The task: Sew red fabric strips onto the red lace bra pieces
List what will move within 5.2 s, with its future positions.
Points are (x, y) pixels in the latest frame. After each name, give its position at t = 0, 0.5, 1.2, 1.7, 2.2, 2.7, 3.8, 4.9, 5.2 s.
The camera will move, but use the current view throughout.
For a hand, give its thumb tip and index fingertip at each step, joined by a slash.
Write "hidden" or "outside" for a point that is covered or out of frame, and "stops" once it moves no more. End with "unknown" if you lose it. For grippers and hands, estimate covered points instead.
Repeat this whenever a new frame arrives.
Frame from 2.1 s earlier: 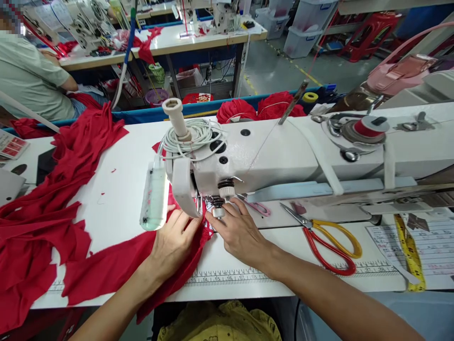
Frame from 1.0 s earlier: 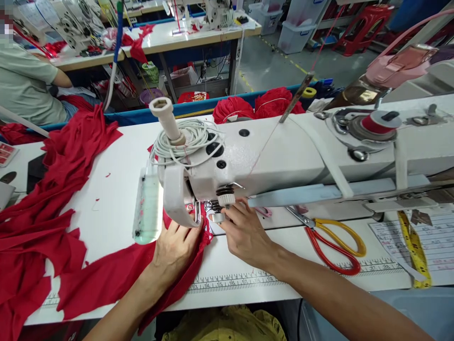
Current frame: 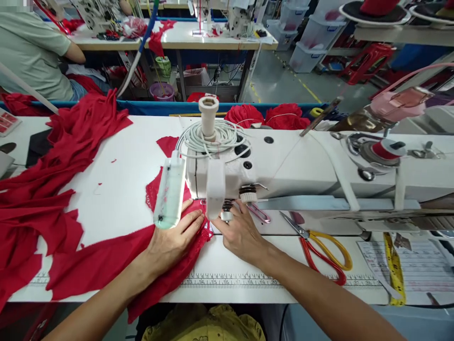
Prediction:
red lace bra piece: (144, 241) (146, 234) (145, 224) (143, 232) (144, 230) (145, 229) (143, 216) (140, 210) (140, 207)
left hand: (192, 224)/(206, 217) (190, 220)/(203, 211) (191, 211)/(198, 207) (195, 214)/(202, 213) (195, 219)/(204, 215) (195, 221)/(204, 214) (194, 215)/(197, 212) (191, 242)/(186, 222) (184, 233)/(177, 212)
right hand: (227, 223)/(218, 228) (225, 221)/(220, 229) (227, 219)/(220, 226) (213, 229)/(204, 224) (221, 228)/(203, 225) (226, 228)/(206, 225) (224, 225)/(205, 216) (211, 225)/(204, 221) (209, 227)/(202, 220)

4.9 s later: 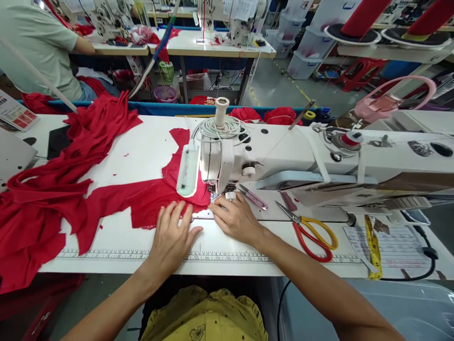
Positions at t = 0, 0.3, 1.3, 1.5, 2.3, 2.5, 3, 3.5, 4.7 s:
left hand: (198, 223)/(194, 206) (192, 216)/(185, 199) (196, 216)/(202, 206) (196, 216)/(202, 207) (203, 206)/(205, 205) (203, 204)/(204, 206) (193, 194)/(199, 194) (200, 216)/(203, 206) (196, 213)/(201, 209)
right hand: (215, 209)/(209, 207) (214, 211)/(208, 206) (211, 199)/(207, 198) (211, 201)/(207, 202) (211, 203)/(207, 207) (213, 201)/(209, 205) (217, 210)/(209, 207) stops

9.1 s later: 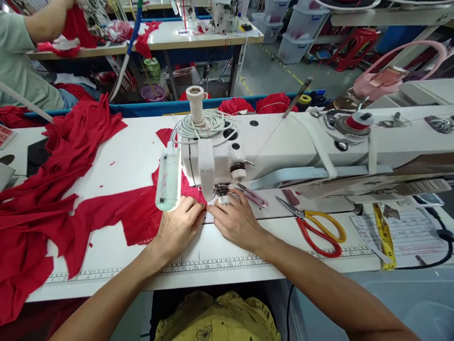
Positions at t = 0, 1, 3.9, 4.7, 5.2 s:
red lace bra piece: (145, 207) (146, 204) (145, 193) (131, 222) (127, 228)
left hand: (203, 208)/(203, 209) (198, 208)/(203, 211) (187, 202)/(201, 193) (135, 205)/(135, 204) (137, 228)/(138, 224)
right hand: (217, 211)/(209, 210) (216, 216)/(208, 212) (230, 194)/(224, 197) (157, 257)/(154, 265) (140, 290)/(145, 278)

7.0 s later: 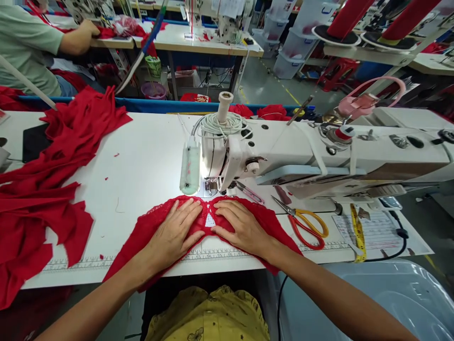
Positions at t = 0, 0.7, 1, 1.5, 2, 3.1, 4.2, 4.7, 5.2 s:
left hand: (202, 231)/(205, 205) (201, 229)/(205, 210) (199, 228)/(206, 210) (202, 234)/(205, 208) (202, 234)/(202, 200) (202, 233)/(205, 208) (200, 239)/(201, 202) (197, 236)/(204, 217) (192, 236)/(200, 227)

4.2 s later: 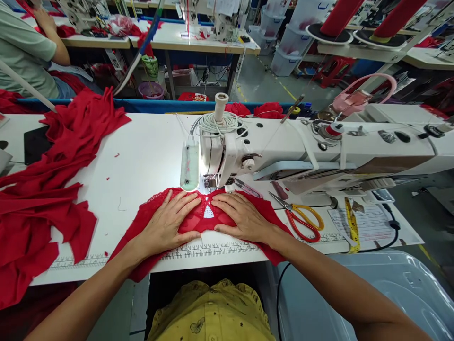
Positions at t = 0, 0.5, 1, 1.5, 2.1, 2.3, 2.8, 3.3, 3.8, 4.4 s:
left hand: (201, 235)/(201, 200) (198, 232)/(205, 214) (193, 232)/(200, 224) (204, 223)/(203, 202) (201, 225)/(197, 198) (201, 224)/(197, 198) (201, 224)/(197, 197) (199, 225)/(205, 218) (199, 224)/(201, 201) (198, 227)/(197, 199)

